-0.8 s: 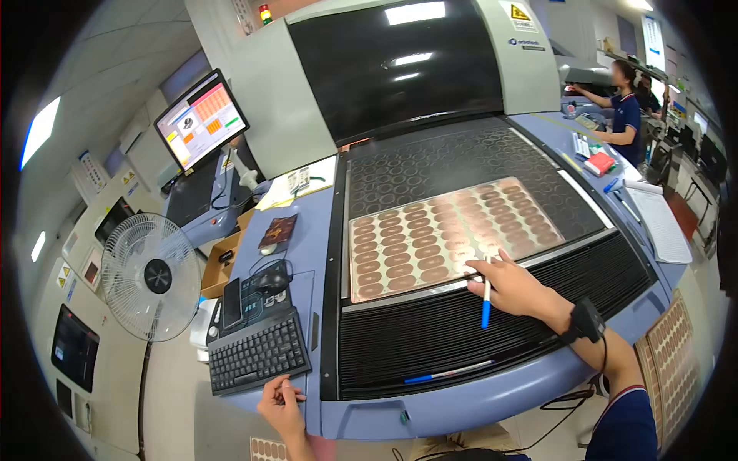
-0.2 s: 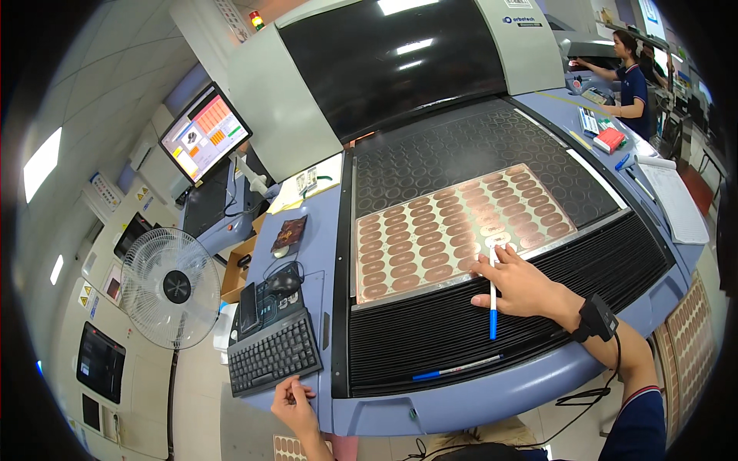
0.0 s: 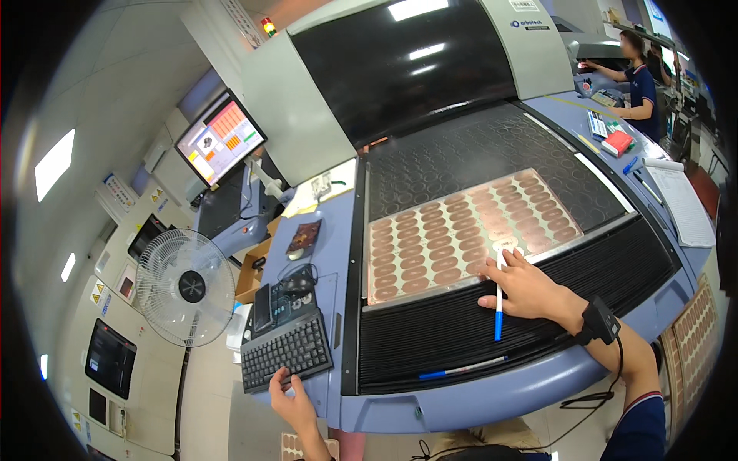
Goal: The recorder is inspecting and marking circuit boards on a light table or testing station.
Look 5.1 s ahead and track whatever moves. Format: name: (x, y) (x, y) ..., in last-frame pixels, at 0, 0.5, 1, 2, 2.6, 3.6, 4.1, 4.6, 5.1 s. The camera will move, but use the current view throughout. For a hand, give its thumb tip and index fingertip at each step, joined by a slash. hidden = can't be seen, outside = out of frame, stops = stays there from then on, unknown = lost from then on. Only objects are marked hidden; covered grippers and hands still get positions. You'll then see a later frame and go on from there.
white pen with blue cap: (499, 297) (504, 294) (487, 322) (486, 334) stops
copper circuit board panel with oval pattern: (470, 234) (431, 172) stops
left hand: (290, 377)/(285, 371) (358, 334)/(358, 325) (455, 309)/(453, 298) (458, 312)/(452, 307) stops
right hand: (482, 306)/(482, 271) (488, 301)/(486, 270) (468, 312)/(464, 298) (469, 323)/(461, 310) stops

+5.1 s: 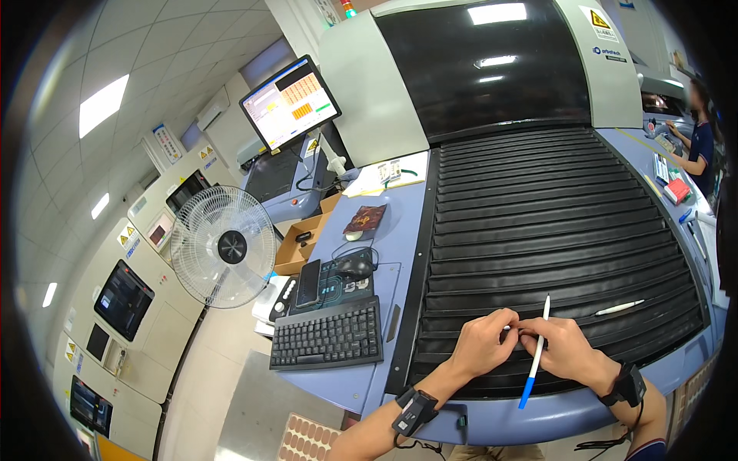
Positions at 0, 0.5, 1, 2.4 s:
white pen with blue cap: (537, 353) (536, 355) (536, 354) (574, 291)
left hand: (515, 329)/(513, 323) (513, 329)/(512, 323) (513, 329)/(512, 323) (453, 286)/(451, 280)
right hand: (525, 342)/(521, 327) (525, 341)/(521, 327) (525, 342)/(520, 327) (567, 277)/(565, 263)

